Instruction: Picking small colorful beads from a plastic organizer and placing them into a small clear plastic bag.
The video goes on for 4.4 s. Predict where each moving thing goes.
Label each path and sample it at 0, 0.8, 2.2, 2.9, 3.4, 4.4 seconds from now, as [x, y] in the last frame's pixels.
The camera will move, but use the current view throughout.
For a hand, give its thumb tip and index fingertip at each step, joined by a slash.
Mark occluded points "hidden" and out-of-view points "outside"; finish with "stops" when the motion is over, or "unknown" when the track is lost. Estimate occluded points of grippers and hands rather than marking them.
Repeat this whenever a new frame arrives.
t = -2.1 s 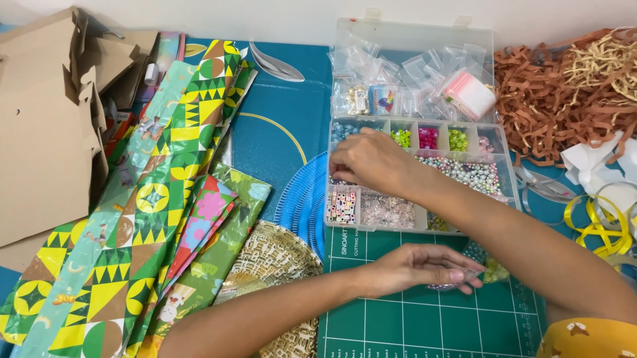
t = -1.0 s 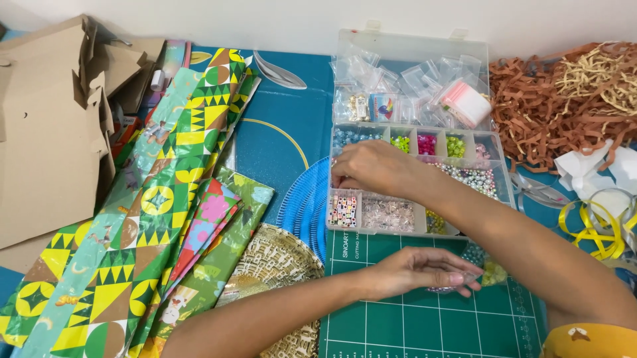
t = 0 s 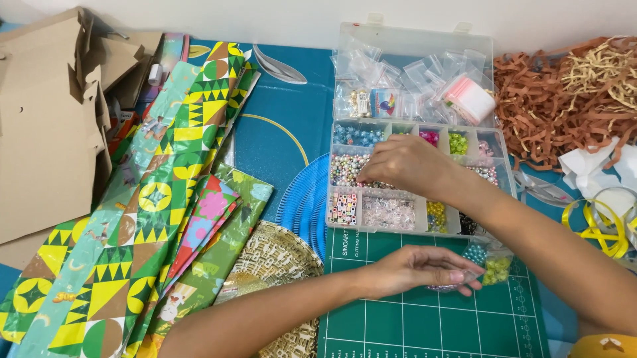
small clear bag of purple beads: [446, 283] [458, 273] [472, 290] [484, 284] [532, 284] [497, 279]
left hand: [456, 278]/[480, 270] [455, 266]/[471, 258] [462, 271]/[481, 243] [470, 299]/[478, 272] [457, 270]/[464, 252] [464, 285]/[480, 288]
right hand: [369, 180]/[359, 181] [455, 248]/[457, 242] [458, 298]/[455, 289] [487, 278]/[487, 275] [529, 280]/[529, 274] [481, 268]/[494, 253]

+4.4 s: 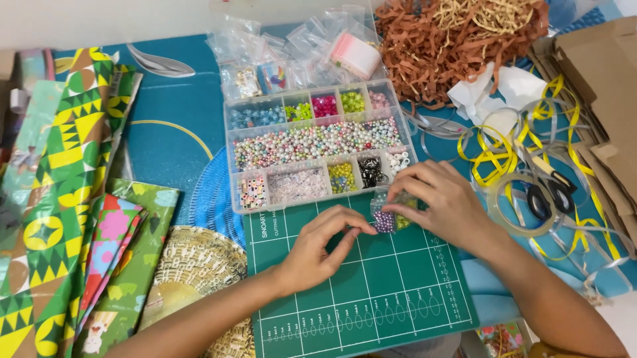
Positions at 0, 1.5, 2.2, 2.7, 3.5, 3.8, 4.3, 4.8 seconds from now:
small clear bag for a metal ring: hidden [246, 25] [427, 184] [419, 209] [404, 209] [395, 215] [375, 241] [365, 229]
left hand: [359, 232]/[372, 231] [279, 64]/[268, 64] [426, 183]/[431, 155] [429, 250]/[439, 190] [416, 234]/[405, 197] [408, 232]/[396, 201] [389, 265]/[389, 232] [376, 252]/[378, 215]
right hand: [384, 212]/[391, 196] [397, 207]/[397, 200] [424, 189]/[447, 134] [414, 212]/[407, 219] [408, 232]/[416, 202] [396, 255]/[391, 215] [410, 192]/[407, 184] [371, 168]/[378, 165]

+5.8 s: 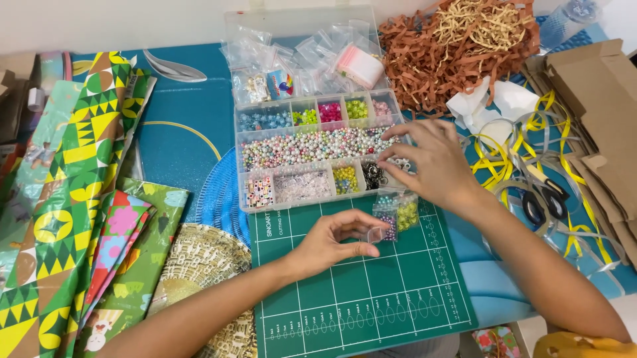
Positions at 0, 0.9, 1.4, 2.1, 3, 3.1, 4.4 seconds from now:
small clear bag for a metal ring: [373, 235] [373, 233] [371, 230] [372, 231] [406, 205] [413, 209] [406, 218]
small metal key ring: hidden hidden [392, 196] [382, 225] [405, 210] [415, 210] [404, 221]
left hand: [384, 255]/[388, 222] [383, 253]/[388, 218] [383, 247]/[387, 221] [377, 242]/[382, 221] [385, 250]/[396, 256] [390, 264]/[399, 268] [391, 292]/[400, 291]
right hand: [383, 162]/[386, 161] [368, 162]/[374, 163] [392, 201]/[394, 199] [382, 233]/[379, 223] [416, 199]/[416, 196] [427, 203]/[434, 190] [317, 81]/[312, 73]

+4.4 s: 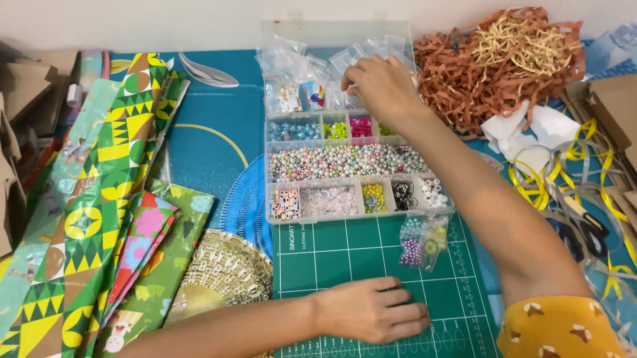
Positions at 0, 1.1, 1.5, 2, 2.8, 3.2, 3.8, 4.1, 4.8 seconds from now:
small clear bag for pink beads: hidden [409, 249] [400, 279] [412, 273] [414, 288] [409, 282] [411, 279] [410, 275] [419, 301]
left hand: [416, 322]/[426, 322] [389, 256]/[430, 277] [405, 267]/[421, 262] [413, 290]/[426, 259] [417, 303]/[426, 286] [413, 293]/[426, 274] [414, 288]/[427, 265] [405, 279]/[423, 260] [408, 312]/[431, 292]
right hand: [349, 96]/[345, 88] [425, 222]/[421, 215] [415, 259]/[408, 255] [518, 210]/[501, 215] [424, 323]/[399, 296] [416, 302]/[398, 276] [477, 242]/[474, 240] [499, 235]/[520, 231] [457, 230]/[463, 232]

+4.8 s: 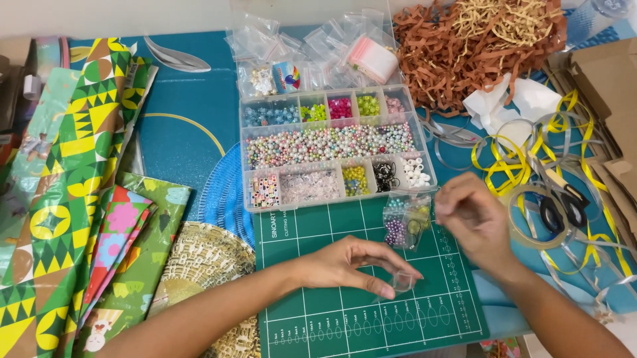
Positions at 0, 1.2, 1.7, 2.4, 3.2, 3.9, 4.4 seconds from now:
small clear bag for pink beads: [401, 283] [394, 274] [394, 272] [394, 270] [394, 274] [393, 273] [387, 261]
pinch of pink beads: hidden hidden hidden hidden hidden [337, 105] [379, 171]
left hand: [390, 295]/[414, 273] [386, 280]/[411, 259] [385, 277]/[410, 257] [385, 277]/[409, 256] [384, 280]/[411, 258] [384, 280]/[411, 257] [388, 259]/[409, 249]
right hand: [439, 210]/[444, 211] [347, 100]/[336, 117] [335, 111]/[343, 123] [341, 106]/[333, 106] [336, 123]/[338, 118] [338, 106]/[332, 108] [384, 167]/[375, 164]

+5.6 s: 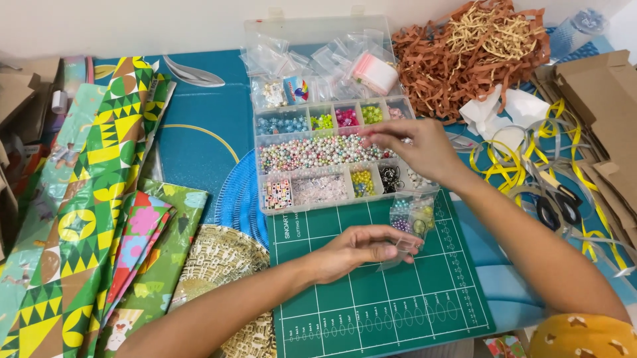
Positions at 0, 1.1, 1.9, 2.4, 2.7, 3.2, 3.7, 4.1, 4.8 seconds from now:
pinch of pink beads: [364, 140] [395, 221] [395, 231] [400, 234] [397, 238] [394, 245] [390, 251] stops
left hand: [398, 252]/[418, 239] [394, 241]/[408, 232] [398, 242]/[409, 234] [394, 238]/[409, 224] [393, 237]/[409, 224] [393, 238]/[409, 227] [393, 238]/[409, 228] [395, 240]/[409, 225] [395, 241]/[410, 221]
right hand: [373, 137]/[362, 131] [420, 220]/[400, 224] [403, 227]/[387, 221] [410, 227]/[395, 219] [410, 228]/[392, 220] [408, 229]/[387, 216] [408, 224]/[385, 216] [406, 223]/[382, 222] [405, 224]/[374, 218]

